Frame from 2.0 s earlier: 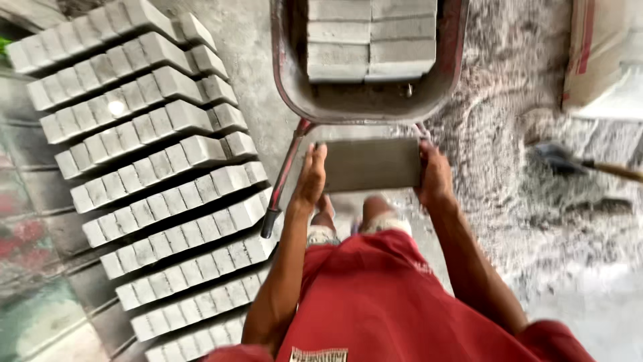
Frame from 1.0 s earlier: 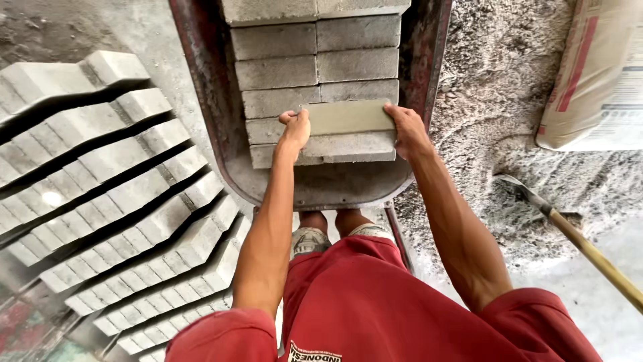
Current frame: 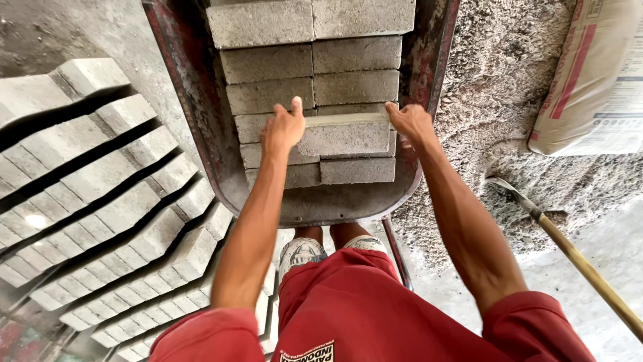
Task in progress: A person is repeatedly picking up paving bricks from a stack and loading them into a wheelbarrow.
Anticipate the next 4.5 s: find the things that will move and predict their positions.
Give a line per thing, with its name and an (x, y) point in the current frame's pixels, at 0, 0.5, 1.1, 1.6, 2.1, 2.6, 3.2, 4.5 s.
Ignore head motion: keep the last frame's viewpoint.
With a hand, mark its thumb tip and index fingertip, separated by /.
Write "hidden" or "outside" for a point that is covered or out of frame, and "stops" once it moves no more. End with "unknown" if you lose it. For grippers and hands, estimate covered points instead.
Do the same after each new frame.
grey concrete paving brick: (344, 135) (343, 132) (364, 35) outside outside outside outside hidden
left hand: (298, 97)/(283, 111) (324, 143)/(332, 110) (335, 45)/(351, 11) outside outside (328, 11)/outside (281, 238)/(262, 227) outside
right hand: (384, 111)/(393, 126) (361, 152)/(352, 113) (384, 58)/(376, 3) outside outside (373, 28)/outside (294, 234)/(280, 215) outside

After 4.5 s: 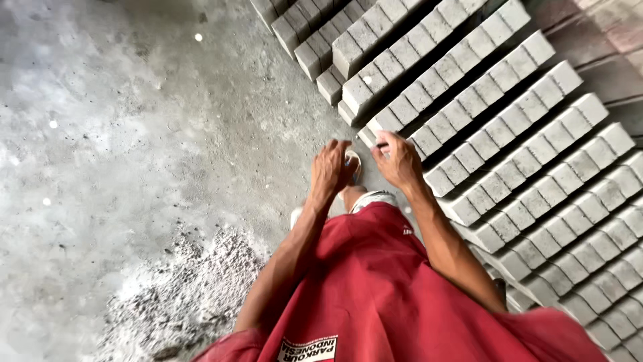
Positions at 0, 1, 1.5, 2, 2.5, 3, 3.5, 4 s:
grey paving brick with a smooth dark face: hidden hidden (334, 81) (347, 51) (338, 43) (314, 62) stops
left hand: (353, 159)/(351, 145) (336, 48)/(343, 41) (341, 46)/(344, 35) (355, 70)/(346, 30) (332, 60)/(332, 20) (294, 69)/(311, 40) (287, 64)/(303, 40) (290, 63)/(311, 40)
right hand: (375, 148)/(376, 134) (331, 72)/(327, 74) (316, 79)/(315, 83) (318, 80)/(325, 90) (339, 66)/(351, 53) (320, 81)/(325, 49) (315, 72)/(318, 48) (316, 88)/(327, 56)

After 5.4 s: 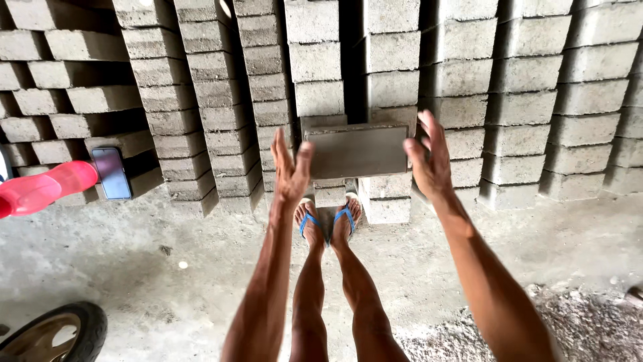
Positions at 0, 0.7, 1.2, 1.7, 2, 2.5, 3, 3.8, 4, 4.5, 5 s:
grey paving brick with a smooth dark face: (356, 151) (363, 166) outside outside outside outside outside outside outside outside outside
left hand: (312, 143)/(281, 128) (306, 154)/(303, 132) outside/(399, 295) outside outside outside outside outside outside outside outside
right hand: (408, 139)/(426, 109) (422, 151)/(408, 125) outside outside outside outside outside outside outside outside outside

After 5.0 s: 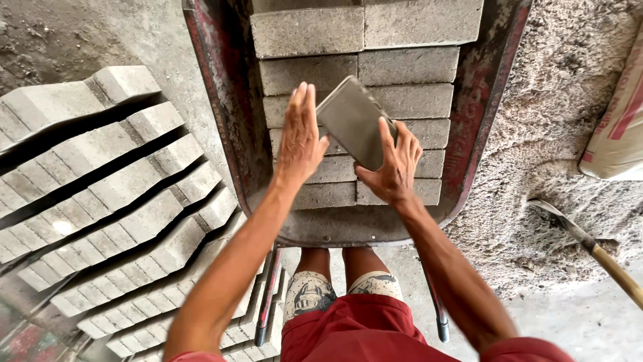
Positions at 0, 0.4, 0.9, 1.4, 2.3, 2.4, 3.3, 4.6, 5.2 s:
grey paving brick with a smooth dark face: (356, 123) (363, 111) (367, 120) (389, 19) outside outside outside hidden hidden
left hand: (319, 133)/(310, 87) (344, 123)/(330, 100) (355, 138)/(336, 109) (363, 43)/outside outside outside (295, 106)/(286, 55) outside outside
right hand: (359, 164)/(382, 118) (343, 145)/(392, 120) (390, 130)/(391, 101) (418, 37)/outside outside outside (417, 138)/(416, 87) outside outside

